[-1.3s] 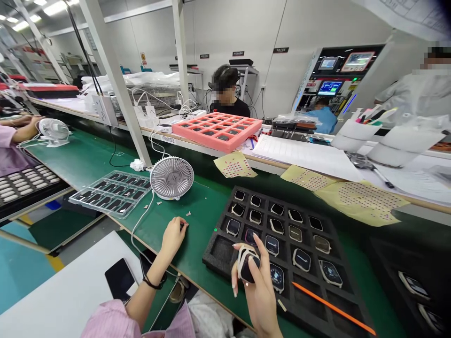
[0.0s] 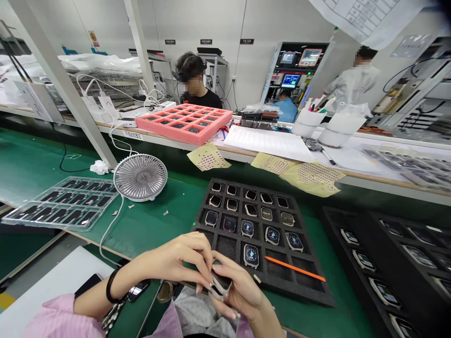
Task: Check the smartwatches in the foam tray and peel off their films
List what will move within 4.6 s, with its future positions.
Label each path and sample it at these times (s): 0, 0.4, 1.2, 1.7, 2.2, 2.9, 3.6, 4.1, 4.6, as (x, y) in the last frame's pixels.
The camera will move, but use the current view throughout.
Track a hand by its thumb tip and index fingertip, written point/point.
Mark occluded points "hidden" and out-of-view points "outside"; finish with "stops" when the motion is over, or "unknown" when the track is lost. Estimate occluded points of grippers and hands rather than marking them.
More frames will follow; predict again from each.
silver smartwatch: (221, 280) (225, 273) (219, 282) (235, 279) (251, 276) (313, 296) (313, 299) (320, 303) hidden
silver smartwatch: (217, 291) (221, 283) (213, 290) (237, 286) (261, 281) (326, 306) (326, 310) (334, 314) hidden
left hand: (210, 287)/(216, 290) (210, 277)/(223, 285) (216, 289)/(235, 258) (229, 262)/(246, 246) (256, 292)/(280, 263) (272, 222)/(278, 204) (251, 233)/(260, 217) (259, 220)/(266, 208) (269, 221)/(279, 212)
right hand: (213, 265)/(201, 260) (217, 259)/(202, 251) (212, 265)/(203, 250) (229, 251)/(248, 224) (257, 286)/(250, 257) (324, 304)/(309, 278) (323, 306)/(310, 281) (332, 309)/(317, 285) unknown

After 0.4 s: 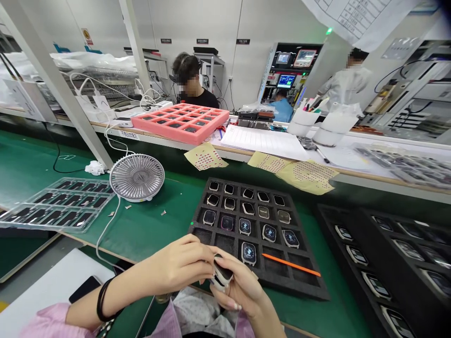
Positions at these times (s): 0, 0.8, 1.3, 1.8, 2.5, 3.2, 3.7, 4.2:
silver smartwatch: (223, 270) (217, 280) (233, 276) (248, 273) (309, 290) (308, 294) (316, 297) hidden
silver smartwatch: (219, 281) (211, 288) (235, 283) (258, 277) (321, 300) (321, 304) (329, 307) hidden
left hand: (208, 275)/(221, 282) (214, 287)/(232, 256) (226, 260)/(243, 244) (254, 288)/(276, 259) (269, 220)/(275, 203) (248, 231)/(257, 215) (256, 218)/(263, 206) (266, 219)/(275, 210)
right hand: (215, 257)/(200, 250) (210, 264)/(201, 249) (227, 249)/(246, 222) (255, 283)/(247, 255) (319, 298)/(305, 274) (318, 300)/(306, 277) (327, 303)/(312, 280) unknown

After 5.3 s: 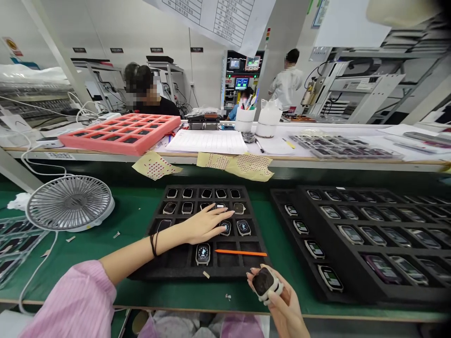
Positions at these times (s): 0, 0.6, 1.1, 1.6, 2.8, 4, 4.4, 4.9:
orange pry stick: (241, 253) (241, 253) (241, 253) (241, 253) (241, 253) (233, 254) (165, 264) (130, 242)
silver smartwatch: (264, 282) (284, 294) (286, 293) (268, 284) (167, 280) hidden (153, 259) (153, 259)
silver smartwatch: (273, 290) (293, 304) (295, 303) (278, 293) (175, 275) (174, 254) (170, 257) (170, 257)
left hand: (225, 229)/(235, 214) (230, 232)/(240, 217) (238, 244)/(250, 229) (202, 269)/(216, 246) (152, 289)/(165, 273) (164, 256)/(179, 252) (153, 267)/(164, 273) (111, 249)/(131, 249)
right hand: (270, 286)/(264, 266) (296, 302)/(284, 278) (299, 300)/(286, 276) (275, 290)/(267, 269) (154, 290)/(162, 261) (231, 257)/(231, 261) (154, 255)/(162, 256) (167, 195)/(171, 197)

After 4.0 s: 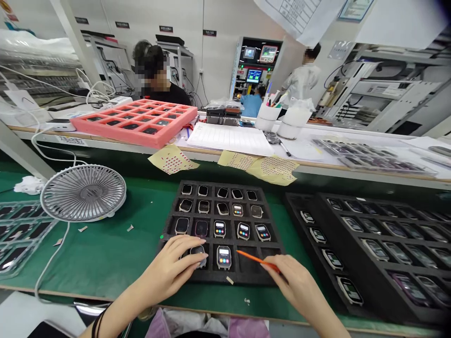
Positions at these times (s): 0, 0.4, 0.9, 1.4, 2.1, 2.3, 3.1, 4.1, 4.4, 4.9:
orange pry stick: (259, 260) (192, 267) (150, 239) (150, 218) (153, 217) (151, 218) (152, 221) (134, 215) (137, 233) (145, 226)
silver smartwatch with dark screen: (187, 189) (187, 189) (182, 190) (157, 196) (136, 199) (132, 200) (121, 205) (131, 209) (166, 191) (166, 191)
left hand: (193, 260)/(207, 256) (180, 271)/(190, 276) (133, 247)/(149, 246) (136, 223)/(145, 234) (137, 223)/(150, 236) (134, 223)/(149, 236) (136, 224)/(147, 238) (131, 221)/(131, 233) (134, 234)/(132, 245) (137, 228)/(146, 229)
right hand: (262, 265)/(259, 268) (187, 261)/(191, 260) (182, 190)/(186, 192) (158, 186)/(162, 190) (147, 187)/(154, 197) (146, 187)/(153, 199) (145, 194)/(153, 206) (155, 197)/(159, 199) (182, 184)/(182, 186) (197, 191)/(199, 188)

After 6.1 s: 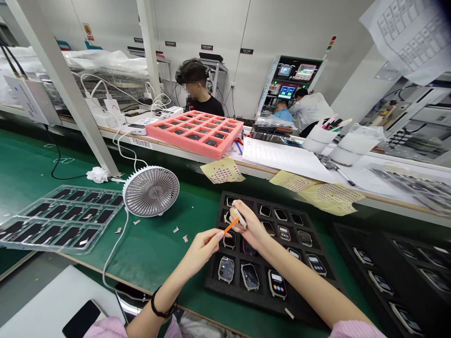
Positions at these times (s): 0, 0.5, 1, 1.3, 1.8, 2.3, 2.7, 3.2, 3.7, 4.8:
orange pry stick: (228, 229) (224, 231) (220, 219) (206, 216) (191, 228) (195, 224) (240, 231) (240, 234) (231, 222) (219, 263)
silver smartwatch with dark screen: (239, 217) (238, 218) (233, 222) (237, 213) (249, 205) stops
silver smartwatch with dark screen: (265, 210) (265, 210) (265, 210) (265, 210) (261, 202) (263, 206) (255, 222) (255, 226) (245, 225) (265, 208)
left hand: (225, 232)/(231, 239) (223, 232)/(228, 242) (225, 225)/(223, 237) (214, 220)/(206, 233) (195, 230)/(187, 242) (196, 227)/(198, 230) (238, 234)/(241, 246) (238, 237)/(239, 252) (239, 229)/(233, 241) (211, 266)/(219, 265)
right hand: (233, 203)/(237, 211) (233, 204)/(234, 210) (227, 206)/(228, 211) (234, 197)/(236, 202) (255, 199)/(255, 201) (257, 206)/(262, 207) (247, 205)/(246, 207) (245, 209)/(240, 205) (241, 207)/(236, 200) (259, 240)/(250, 231)

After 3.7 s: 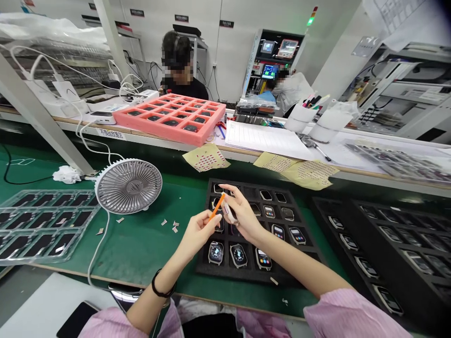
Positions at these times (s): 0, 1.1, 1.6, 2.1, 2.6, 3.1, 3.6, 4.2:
orange pry stick: (215, 209) (207, 250) (216, 271) (205, 245) (208, 239) (231, 223) stops
silver smartwatch with dark screen: (228, 210) (249, 191) stops
silver smartwatch with dark screen: (266, 194) (266, 194) (266, 194) (266, 194) (267, 192) (250, 212) (248, 214) (248, 216)
left hand: (223, 215)/(219, 227) (199, 254)/(207, 251) (206, 272)/(218, 266) (198, 252)/(212, 241) (200, 246)/(211, 239) (227, 226)/(231, 240) stops
right hand: (224, 194)/(219, 187) (244, 223)/(236, 215) (259, 279)/(241, 266) (272, 192)/(271, 195) (260, 188)/(266, 192) (240, 200)/(241, 204) stops

